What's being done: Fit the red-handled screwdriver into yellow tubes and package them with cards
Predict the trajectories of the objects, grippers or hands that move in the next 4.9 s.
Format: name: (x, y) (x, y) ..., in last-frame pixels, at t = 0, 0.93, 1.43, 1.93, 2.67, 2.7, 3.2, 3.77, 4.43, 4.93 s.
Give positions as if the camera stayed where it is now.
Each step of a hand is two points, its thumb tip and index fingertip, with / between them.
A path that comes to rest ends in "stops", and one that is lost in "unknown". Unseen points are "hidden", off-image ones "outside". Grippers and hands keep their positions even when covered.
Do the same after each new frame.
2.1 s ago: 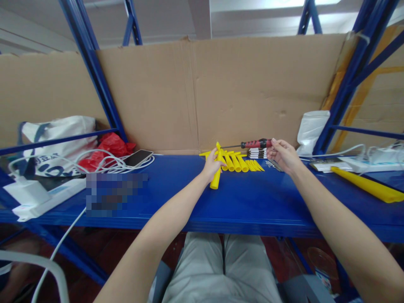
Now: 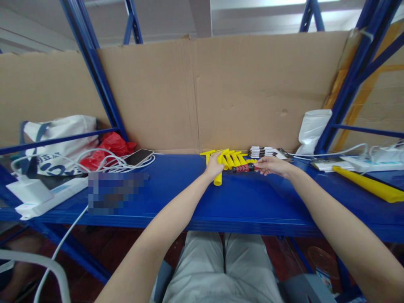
yellow T-shaped tube handle: (219, 171) (221, 172) (221, 172) (221, 172) (221, 173) (221, 173) (221, 172) (221, 172) (223, 171) (217, 160)
black and white packaging card: (281, 153) (281, 153) (281, 153) (281, 152) (288, 143) (289, 143) (237, 148) (232, 151) (238, 144) (238, 144)
left hand: (222, 165)/(223, 151) (223, 165)/(224, 156) (222, 163)/(223, 154) (221, 162)/(222, 153) (221, 162)/(222, 153) (221, 161)/(222, 153) (221, 153)/(223, 153) (223, 154)/(225, 156) (225, 164)/(223, 167) (215, 151)/(214, 153)
right hand: (253, 165)/(256, 166) (252, 170)/(258, 171) (279, 160)/(279, 161) (278, 157)/(277, 156) unknown

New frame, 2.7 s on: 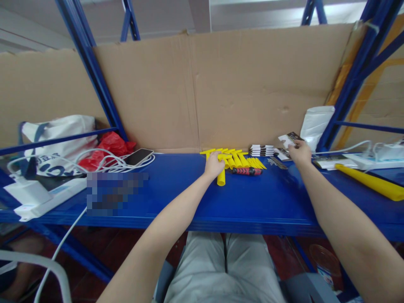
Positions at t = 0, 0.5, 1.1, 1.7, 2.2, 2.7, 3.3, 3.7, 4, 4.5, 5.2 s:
yellow T-shaped tube handle: (222, 172) (222, 171) (222, 171) (223, 170) (217, 159) (205, 154) (227, 158) (236, 167) (240, 171) (247, 168) (245, 174)
black and white packaging card: (290, 141) (238, 147) (233, 150) (239, 143) (239, 142) (235, 149) (229, 150) (229, 150) (232, 148) (234, 144) (231, 155)
left hand: (221, 160)/(222, 152) (221, 152)/(224, 152) (223, 153)/(225, 155) (225, 163)/(223, 166) (215, 150)/(214, 152) (198, 147)/(201, 149) (216, 150)/(216, 152) (226, 153)/(229, 151) (226, 152)/(230, 152) (224, 144)/(226, 147) (224, 156)/(218, 147)
right hand: (290, 144)/(292, 141) (250, 150)/(248, 147) (241, 156)/(246, 157) (244, 149)/(251, 152) (245, 148)/(253, 151) (243, 151)/(249, 153) (236, 153)/(244, 155) (237, 152)/(244, 154) (239, 149)/(246, 152) (244, 145)/(250, 149) (245, 149)/(246, 152)

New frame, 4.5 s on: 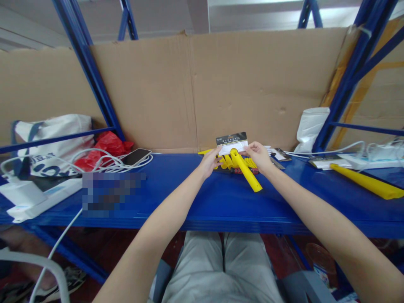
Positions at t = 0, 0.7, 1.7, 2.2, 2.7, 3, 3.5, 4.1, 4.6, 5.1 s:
yellow T-shaped tube handle: (244, 168) (242, 174) (243, 169) (251, 166) (317, 158) (349, 166) (344, 174) (349, 179) (352, 178) (359, 179)
black and white packaging card: (232, 144) (228, 155) (224, 153) (233, 145) (292, 134) (323, 143) (319, 158) stops
left hand: (221, 144)/(223, 147) (222, 156)/(215, 148) (221, 156)/(214, 146) (221, 151)/(213, 146) (222, 155)/(215, 148) (224, 156)/(217, 148) (222, 157)/(218, 149) (222, 157)/(218, 149) (222, 157)/(218, 150) (220, 165)/(223, 162)
right hand: (242, 145)/(247, 149) (243, 149)/(243, 153) (233, 164)/(227, 161) (240, 159)/(233, 156) (297, 149)/(291, 145) (325, 159)/(320, 158) (325, 169)/(330, 165) (334, 174)/(331, 167) (336, 173)/(333, 164) unknown

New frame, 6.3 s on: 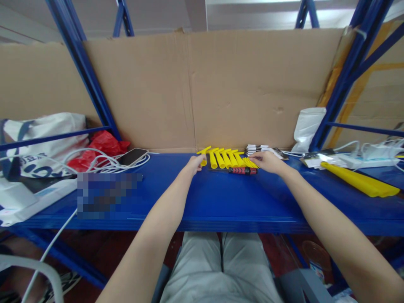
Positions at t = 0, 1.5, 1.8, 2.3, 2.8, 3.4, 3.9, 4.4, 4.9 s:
yellow T-shaped tube handle: (204, 157) (230, 162) (222, 163) (213, 166) stops
thin metal blade: hidden hidden hidden hidden (273, 162) (273, 161) (271, 153) (234, 153) (232, 155)
left hand: (206, 159)/(205, 157) (230, 166)/(227, 165) (227, 162)/(224, 161) (222, 159)/(221, 158) (220, 160)/(218, 159) (221, 160)/(219, 160) (221, 161)/(220, 160) (225, 162)/(223, 157) (226, 161)/(230, 153)
right hand: (251, 159)/(246, 159) (247, 154)/(249, 150) (241, 156)/(241, 154) (237, 161)/(234, 158) (270, 163)/(279, 162) (273, 165)/(278, 162) (270, 153)/(273, 159) (240, 155)/(246, 159) (238, 158)/(242, 163)

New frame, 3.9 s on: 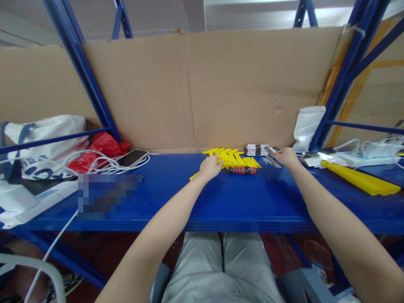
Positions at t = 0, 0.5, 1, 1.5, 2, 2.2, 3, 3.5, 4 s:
yellow T-shaped tube handle: (211, 166) (213, 167) (214, 167) (214, 167) (217, 168) (217, 168) (224, 171) (221, 171) (218, 170)
thin metal blade: (271, 152) (234, 153) (232, 155) (234, 155) (236, 156) (236, 156) (248, 163) (244, 161) (238, 159)
left hand: (221, 161)/(220, 160) (225, 162)/(223, 157) (226, 161)/(230, 152) (227, 162)/(232, 152) (229, 164)/(236, 156) (229, 164)/(236, 156) (237, 169)/(246, 162) (235, 166)/(241, 159) (230, 164)/(234, 157)
right hand: (270, 152)/(273, 159) (240, 155)/(246, 159) (238, 158)/(242, 163) (238, 158)/(241, 162) (239, 160)/(243, 162) (239, 161)/(242, 163) (243, 157)/(245, 158) (252, 153)/(250, 156) (256, 164)/(258, 167)

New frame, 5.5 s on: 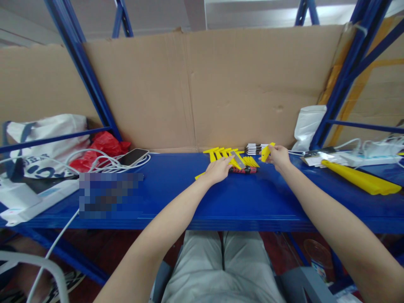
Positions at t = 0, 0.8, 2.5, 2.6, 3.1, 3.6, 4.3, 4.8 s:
small yellow clamp plate: (267, 152) (245, 160) (242, 161) (242, 161) (242, 162) (235, 161) (232, 163) (237, 164)
left hand: (230, 165)/(233, 156) (235, 169)/(235, 160) (235, 165)/(238, 161) (235, 165)/(238, 162) (235, 165)/(239, 160) (228, 165)/(231, 162) (226, 166)/(229, 164) (232, 167)/(234, 165)
right hand: (268, 146)/(264, 147) (242, 158)/(242, 159) (236, 159)/(240, 163) (237, 158)/(241, 163) (237, 159)/(242, 163) (264, 154)/(258, 154) (269, 163)/(266, 163) (262, 166)/(263, 169)

